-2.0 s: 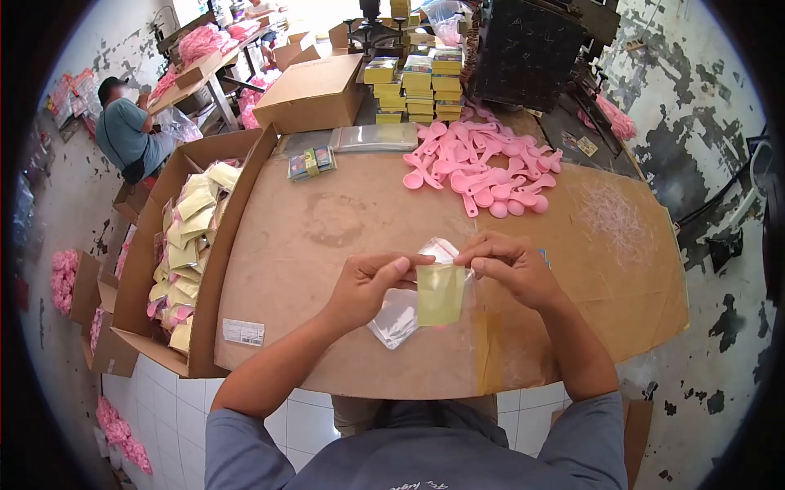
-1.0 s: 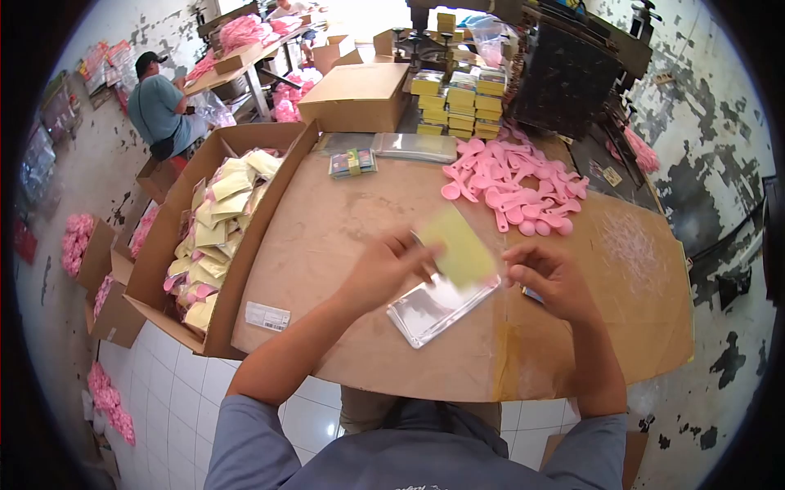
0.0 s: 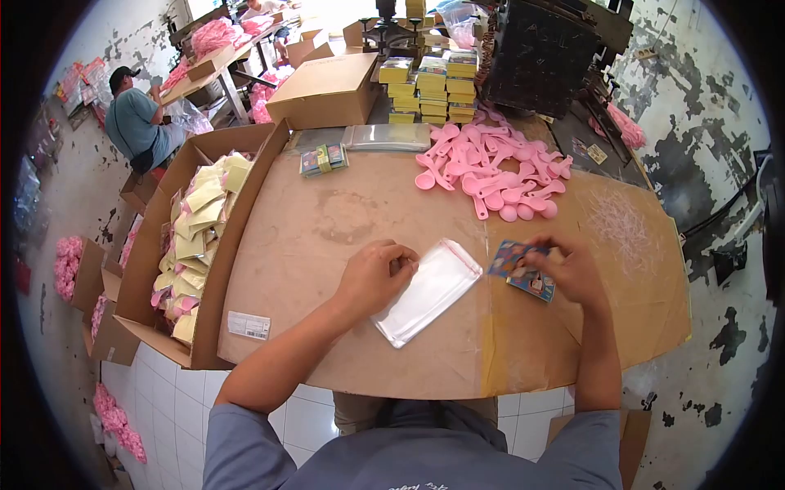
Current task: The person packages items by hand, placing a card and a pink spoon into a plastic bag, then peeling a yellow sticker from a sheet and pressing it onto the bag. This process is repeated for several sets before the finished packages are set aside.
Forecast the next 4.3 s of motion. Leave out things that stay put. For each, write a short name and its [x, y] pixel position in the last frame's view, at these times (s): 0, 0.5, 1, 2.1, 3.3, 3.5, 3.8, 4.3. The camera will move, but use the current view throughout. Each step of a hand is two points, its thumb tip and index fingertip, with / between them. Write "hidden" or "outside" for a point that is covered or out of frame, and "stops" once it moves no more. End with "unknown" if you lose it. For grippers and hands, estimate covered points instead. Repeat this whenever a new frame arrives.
blue picture card with yellow back: [516, 260] [452, 301] [484, 252] [429, 304] [423, 316] stops
clear plastic bag: [428, 293] [425, 293] [430, 291] [426, 305] [422, 317] stops
pink plastic spoon: hidden hidden hidden hidden [467, 248] [481, 247] [478, 256] [485, 247]
left hand: [413, 268]/[412, 262] [413, 259]/[410, 253] [428, 263]/[433, 266] [435, 272]/[440, 269] [437, 279]/[445, 268] [442, 283]/[450, 270] stops
right hand: [529, 261]/[528, 247] [470, 295]/[465, 283] [497, 259]/[499, 233] [532, 208]/[531, 199] [466, 254]/[489, 213] [486, 237]/[509, 204] [484, 241]/[499, 209] [492, 232]/[510, 201]

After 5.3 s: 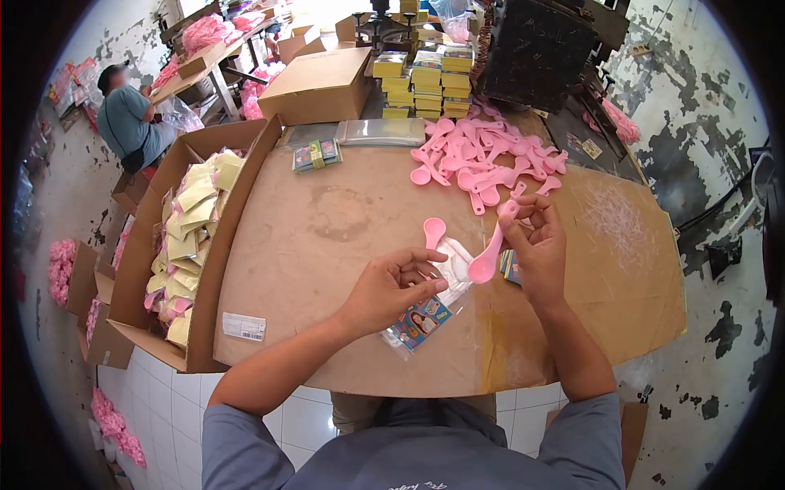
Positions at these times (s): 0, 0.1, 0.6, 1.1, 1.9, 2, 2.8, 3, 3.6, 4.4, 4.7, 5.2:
blue picture card with yellow back: [421, 322] [420, 324] [420, 328] [417, 327] [401, 341] [402, 340] [406, 337] [405, 339] [386, 350] [423, 306] stops
clear plastic bag: [422, 320] [421, 321] [420, 327] [417, 327] [405, 335] [406, 335] [411, 330] [412, 330] [395, 337] [429, 301] stops
pink plastic spoon: [493, 245] [489, 246] [466, 265] [460, 266] [449, 271] [450, 272] [453, 269] [455, 269] [447, 276] [529, 264] [496, 277] [503, 275]
left hand: [438, 284]/[443, 260] [440, 287]/[445, 265] [443, 289]/[449, 269] [439, 281]/[444, 272] [433, 277]/[437, 269] [435, 280]/[438, 273] [438, 298]/[446, 287] [442, 292]/[446, 288] [434, 280]/[444, 262] [435, 284]/[440, 242] [435, 280]/[440, 238] [433, 282]/[443, 247]
right hand: [505, 220]/[516, 200] [502, 220]/[516, 199] [476, 247]/[494, 224] [473, 250]/[492, 235] [466, 262]/[479, 247] [470, 263]/[482, 249] [468, 256]/[479, 243] [468, 259]/[474, 236] [460, 271]/[462, 250] [511, 241]/[505, 229] [467, 299]/[454, 273] [474, 304]/[461, 273]

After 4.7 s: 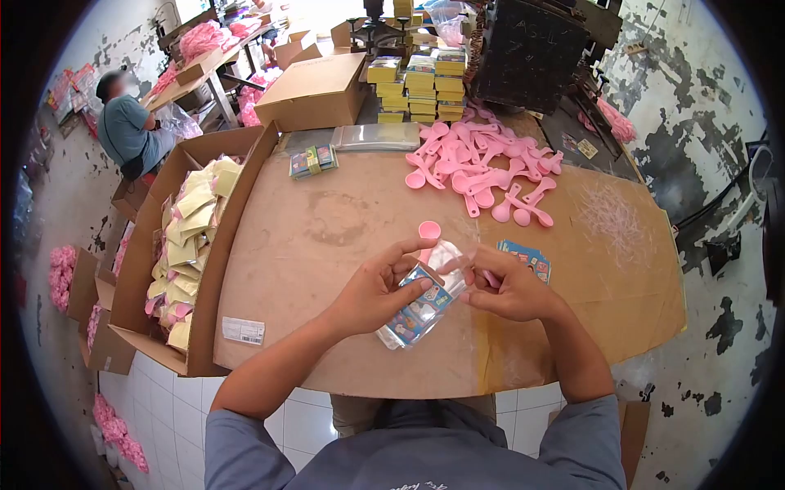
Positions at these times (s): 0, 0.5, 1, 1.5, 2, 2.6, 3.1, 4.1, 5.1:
blue picture card with yellow back: [417, 307] [416, 311] [399, 321] [408, 315] [410, 303] [412, 306] [417, 315] [413, 318] [419, 328]
pink plastic spoon: [489, 278] [496, 276] [503, 271] [510, 266] [509, 260] [506, 285] [508, 257] [497, 237] [443, 293]
left hand: [429, 282]/[433, 241] [427, 284]/[436, 250] [430, 290]/[446, 273] [428, 281]/[437, 255] [426, 280]/[428, 246] [424, 286]/[428, 254] [424, 279]/[433, 275] [434, 284]/[436, 287] [438, 290]/[447, 285]
right hand: [461, 301]/[448, 275] [468, 305]/[454, 274] [463, 306]/[447, 291] [473, 289]/[475, 271] [477, 264]/[469, 251] [497, 250]/[460, 262] [516, 247]/[493, 221] [537, 214]/[526, 202] [474, 251]/[448, 223]

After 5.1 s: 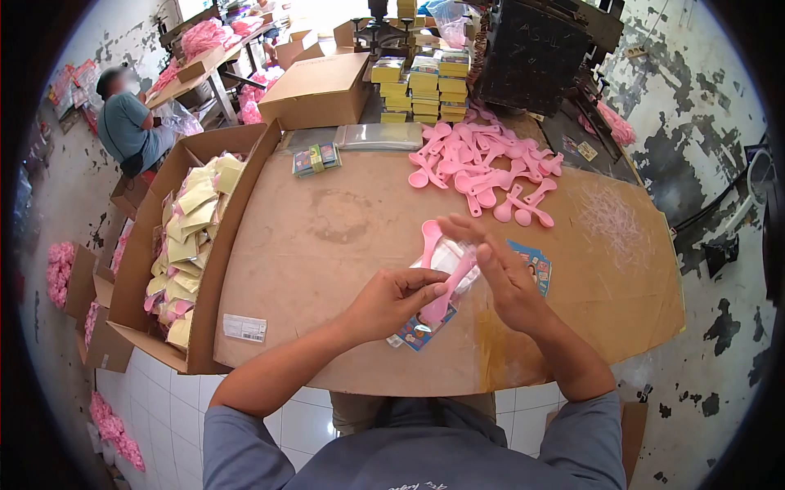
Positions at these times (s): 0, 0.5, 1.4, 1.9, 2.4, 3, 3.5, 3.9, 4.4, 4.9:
blue picture card with yellow back: [423, 325] [407, 341] [428, 330] [419, 337] [429, 341] [428, 333] [447, 318] [428, 316] stops
clear plastic bag: [428, 315] [417, 327] [428, 311] [421, 324] [431, 325] [431, 318] [448, 302] [432, 305] [436, 298] [435, 305]
pink plastic spoon: [448, 290] [416, 326] [433, 295] hidden hidden [435, 303] [446, 290] [439, 280] [440, 278] [444, 285]
left hand: [442, 287]/[451, 282] [439, 295]/[459, 293] [434, 286]/[439, 247] [435, 299]/[437, 259] [438, 301]/[447, 266] [433, 291]/[438, 255] [446, 297]/[447, 270] [442, 284]/[440, 275] stops
right hand: [479, 248]/[453, 221] [464, 303]/[450, 283] [461, 248]/[459, 226] [438, 275]/[440, 250] [485, 230]/[487, 225] [559, 213]/[548, 219] [472, 262]/[463, 259] [515, 233]/[516, 214] [483, 265]/[474, 252] [479, 273]/[461, 267]

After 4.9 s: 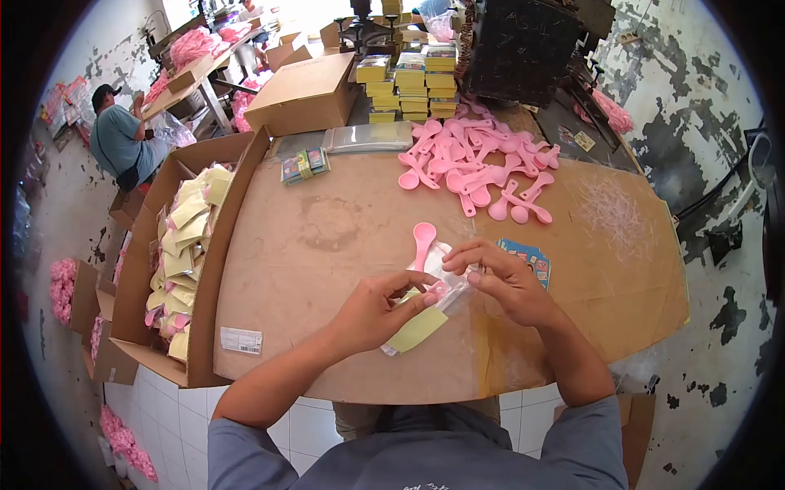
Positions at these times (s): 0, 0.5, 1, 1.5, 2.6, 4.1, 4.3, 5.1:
blue picture card with yellow back: [416, 325] [396, 307] [445, 198] [468, 182] [448, 229] [456, 253] [443, 261] [402, 237]
clear plastic bag: [427, 314] [409, 302] [459, 210] [476, 196] [457, 232] [456, 255] [440, 261] [412, 238]
pink plastic spoon: [435, 293] [433, 283] [471, 222] [492, 217] [487, 240] hidden hidden [443, 236]
left hand: [434, 297]/[434, 284] [411, 292]/[416, 265] [436, 197]/[439, 164] [471, 155]/[458, 151] [430, 218]/[424, 209] [437, 247]/[438, 240] [409, 243]/[412, 240] [367, 224]/[367, 216]
right hand: [471, 279]/[453, 274] [449, 286]/[445, 278] [477, 256]/[490, 223] [495, 235]/[498, 220] [480, 243]/[478, 228] [468, 264]/[463, 257] [472, 267]/[466, 265] [481, 267]/[478, 235]

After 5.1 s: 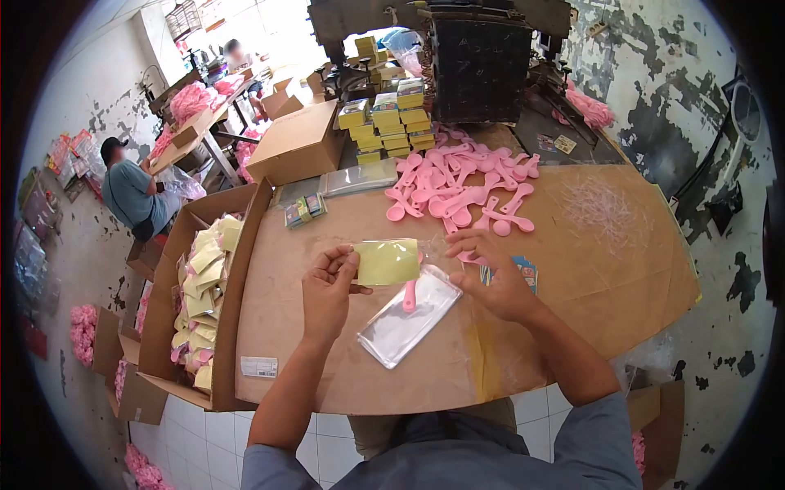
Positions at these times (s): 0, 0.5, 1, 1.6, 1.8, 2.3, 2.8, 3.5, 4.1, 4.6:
blue picture card with yellow back: [385, 262] [433, 275] [468, 253] [453, 263] [455, 267] [447, 273] [445, 295] [442, 267] [409, 325] [400, 316]
clear plastic bag: [394, 262] [394, 280] [278, 431] hidden hidden hidden hidden hidden hidden hidden
pink plastic spoon: [420, 257] [468, 250] [473, 245] [468, 245] [466, 245] [462, 244] [462, 244] [462, 244] [462, 244] [443, 275]
pink plastic spoon: [410, 290] [410, 290] [410, 290] [410, 290] [398, 256] [386, 254] stops
clear plastic bag: [410, 316] [410, 316] [410, 316] [410, 316] [410, 316] [402, 308] [394, 312] [398, 309] [400, 326] [401, 309]
left hand: [353, 254]/[355, 248] [372, 270]/[375, 266] [246, 429]/[249, 406] [415, 325]/[416, 309] [410, 295]/[398, 282] [404, 291]/[399, 273] [396, 285]/[394, 285] [406, 285]/[412, 290] [415, 306]/[420, 293] [411, 301]/[413, 282]
right hand: [454, 279]/[449, 252] [443, 282]/[430, 269] [487, 256]/[477, 242] [474, 269]/[462, 250] [472, 269]/[464, 253] [465, 271]/[453, 257] [457, 288]/[448, 280] [460, 267]/[454, 257] [437, 301]/[436, 295] [453, 278]/[450, 271]

